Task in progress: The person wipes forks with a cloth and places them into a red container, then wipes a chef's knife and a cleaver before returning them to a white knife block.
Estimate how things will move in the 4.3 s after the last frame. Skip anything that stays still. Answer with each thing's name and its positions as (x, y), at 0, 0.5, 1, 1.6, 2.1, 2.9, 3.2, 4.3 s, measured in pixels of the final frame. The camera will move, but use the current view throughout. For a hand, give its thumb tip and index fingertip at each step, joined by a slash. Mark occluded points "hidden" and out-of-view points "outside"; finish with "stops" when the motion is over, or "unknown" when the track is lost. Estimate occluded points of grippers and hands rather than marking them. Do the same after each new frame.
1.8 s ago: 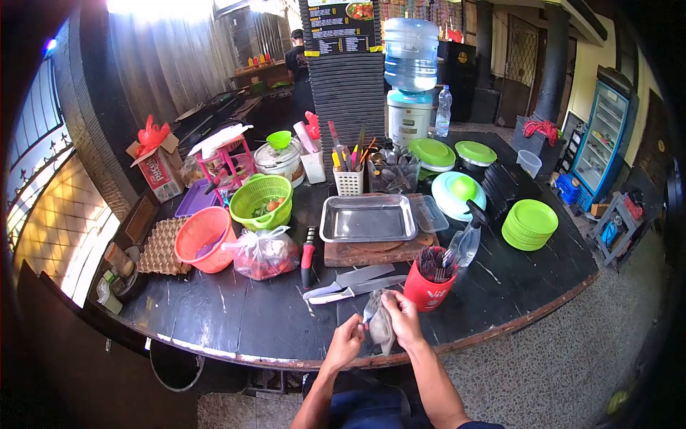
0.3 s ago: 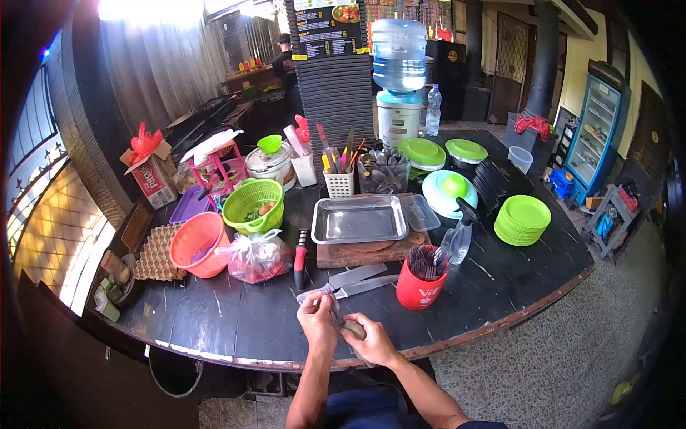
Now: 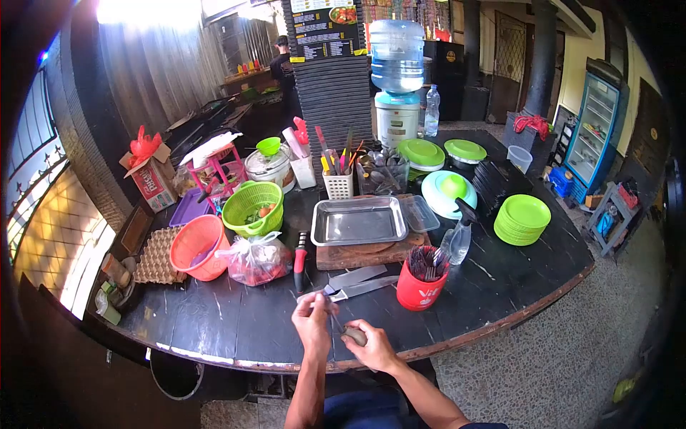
grey wiping cloth: (355, 336) (366, 336) (365, 312) (373, 316) (360, 328) (352, 334) (383, 310) hidden
metal fork: (333, 319) (307, 299) (356, 320) (359, 314) (345, 315) (324, 312) (345, 263) hidden
left hand: (320, 296)/(324, 297) (315, 302)/(325, 302) (359, 324)/(363, 319) (357, 323)/(356, 325) (347, 318)/(347, 325) (310, 294)/(308, 298) (335, 257)/(331, 255) (397, 273)/(398, 259)
right hand: (344, 338)/(348, 325) (353, 332)/(356, 322) (360, 316)/(355, 304) (367, 303)/(366, 295) (352, 320)/(350, 309) (345, 336)/(347, 322) (376, 307)/(381, 300) (373, 323)/(380, 307)

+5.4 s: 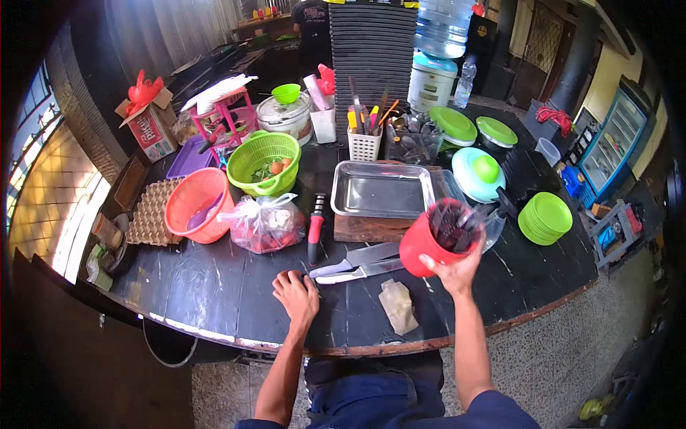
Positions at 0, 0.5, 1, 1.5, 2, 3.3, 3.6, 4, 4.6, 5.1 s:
grey wiping cloth: (398, 306) (398, 306) (398, 306) (398, 306) (398, 306) (418, 300) (402, 310) (412, 307) (440, 308) (382, 316)
red Vit container of forks: (437, 240) (327, 132) (319, 144) (322, 138) stops
white-handled chef's knife: (362, 271) (362, 271) (362, 271) (362, 271) (362, 271) (362, 271) (362, 271) (362, 271) (375, 287) (384, 301)
left hand: (307, 278)/(298, 275) (303, 274)/(297, 273) (302, 273)/(296, 271) (302, 272)/(295, 270) (301, 275)/(295, 273) (378, 298)/(373, 287) (402, 307)/(406, 308) (409, 304)/(417, 316) (361, 315)/(353, 301) (371, 340)/(365, 339)
right hand: (422, 257)/(470, 218) (311, 142)/(346, 104) (305, 147)/(335, 121) (306, 143)/(340, 126) (364, 271)/(366, 262) (427, 309)/(422, 292) (410, 311)/(407, 301) (413, 319)/(424, 296) (456, 301)/(445, 296) (394, 323)/(382, 315)

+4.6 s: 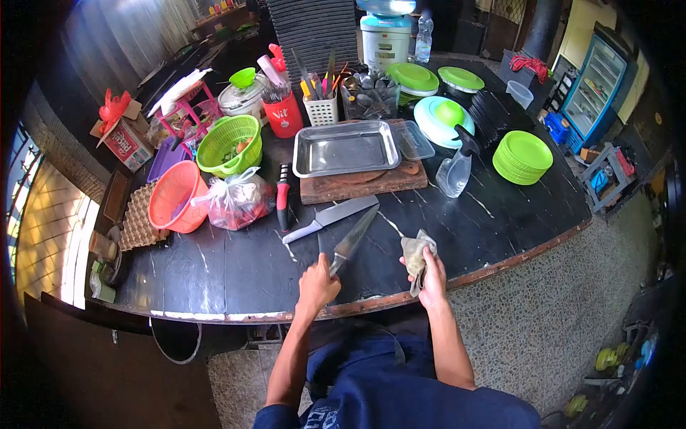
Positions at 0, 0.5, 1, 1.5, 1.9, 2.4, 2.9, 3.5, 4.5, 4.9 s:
grey wiping cloth: (416, 256) (356, 271) (373, 224) (358, 262) (355, 231) (353, 241) (339, 275) (339, 310) (348, 252) (342, 233)
white-handled chef's knife: (348, 243) (358, 256) (349, 274) (349, 273) (345, 273) (342, 276) (339, 261) (342, 258) (341, 276) (338, 274)
left hand: (335, 272)/(326, 260) (348, 297)/(342, 297) (339, 307)/(337, 306) (342, 308)/(339, 309) (339, 306)/(336, 305) (338, 312)/(337, 310) (332, 305)/(334, 300) (320, 284)/(338, 280) (331, 307)/(340, 299) (325, 306)/(338, 299)
right hand: (426, 245)/(416, 243) (366, 275)/(351, 267) (384, 227)/(370, 220) (369, 265)/(351, 259) (367, 242)/(355, 234) (367, 240)/(350, 233) (353, 277)/(334, 271) (349, 321)/(331, 309) (360, 255)/(341, 250) (358, 239)/(341, 233)

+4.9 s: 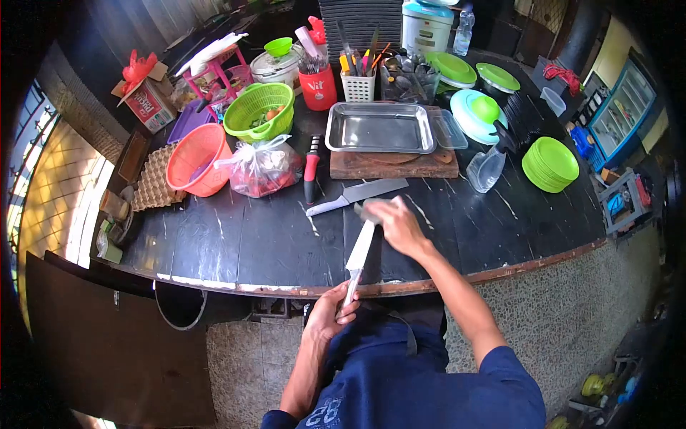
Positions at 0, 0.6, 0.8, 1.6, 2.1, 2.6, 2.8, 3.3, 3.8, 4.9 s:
grey wiping cloth: (368, 212) (374, 223) (383, 211) (379, 259) (397, 214) (384, 239) (389, 222) (373, 268) (384, 230) (388, 216)
white-handled chef's knife: (359, 254) (361, 256) (362, 257) (379, 258) (377, 259) (373, 261) (373, 260) (372, 249) (372, 258) (369, 260)
left hand: (346, 285)/(360, 279) (346, 284)/(362, 278) (345, 288)/(360, 281) (364, 293)/(370, 287) (357, 292)/(363, 288) (355, 291)/(362, 288) (354, 290)/(363, 287) (353, 289)/(361, 285) (354, 287)/(365, 282) (344, 288)/(364, 284)
right hand: (387, 220)/(370, 212) (388, 223)/(373, 217) (397, 212)/(383, 202) (397, 259)/(379, 249) (413, 221)/(397, 210) (399, 241)/(382, 234) (404, 223)/(387, 216) (389, 272)/(366, 266) (402, 229)/(379, 225) (404, 216)/(385, 210)

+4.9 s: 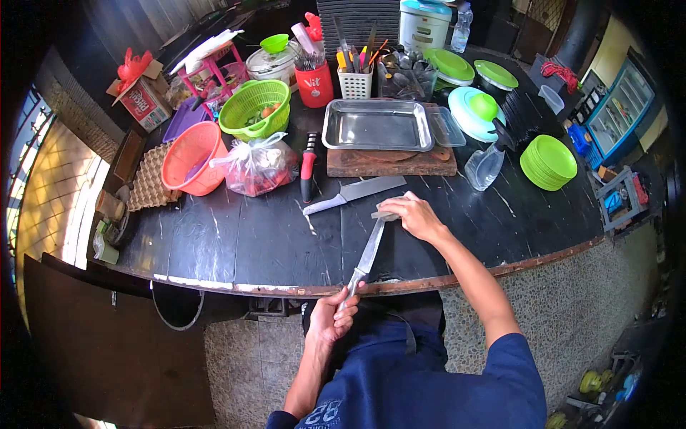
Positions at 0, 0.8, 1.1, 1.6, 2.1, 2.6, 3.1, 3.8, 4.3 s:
grey wiping cloth: (386, 214) (360, 288) (360, 309) (347, 303) (363, 290) (376, 281) (361, 294) (409, 225) (409, 225)
white-handled chef's knife: (367, 260) (362, 241) (365, 240) (361, 244) (367, 243) (358, 246) (371, 244) (373, 191) (390, 49)
left hand: (342, 288)/(362, 283) (334, 259)/(361, 262) (348, 265)/(364, 261) (346, 266)/(360, 266) (355, 275)/(364, 267) (353, 272)/(359, 267) (351, 277)/(360, 270) (367, 249)/(366, 231) (351, 217)/(348, 207)
right hand: (402, 214)/(383, 209) (375, 300)/(357, 283) (378, 310)/(355, 295) (364, 312)/(345, 296) (382, 297)/(367, 280) (386, 292)/(372, 275) (376, 298)/(361, 282) (389, 214)/(383, 194) (386, 52)/(394, 58)

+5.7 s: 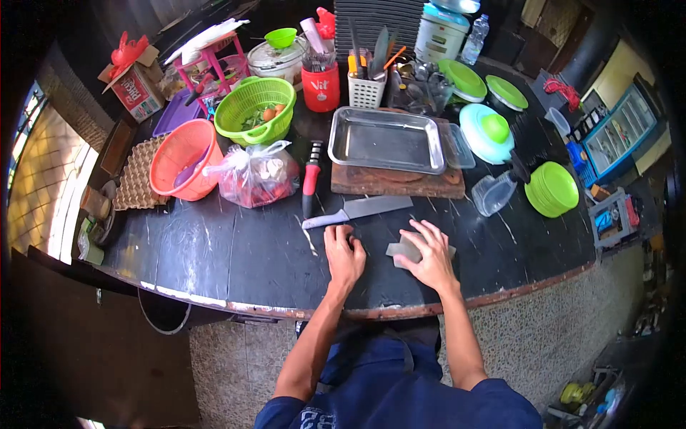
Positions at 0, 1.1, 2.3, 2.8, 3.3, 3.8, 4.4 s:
grey wiping cloth: (406, 250) (454, 270) (382, 302) (390, 304) (413, 256) (392, 303) (404, 278)
cleaver with lavender handle: (358, 209) (386, 273) (385, 277) (382, 281) stops
left hand: (352, 239)/(349, 229) (371, 307)/(366, 303) (362, 324)/(361, 320) (358, 327)/(357, 323) (360, 327)/(359, 322) (363, 330)/(366, 323) (367, 316)/(376, 313)
right hand: (400, 254)/(403, 233) (438, 252)/(438, 240) (392, 289)/(371, 286) (404, 285)/(384, 279) (421, 253)/(404, 243) (399, 292)/(377, 289) (410, 277)/(397, 264)

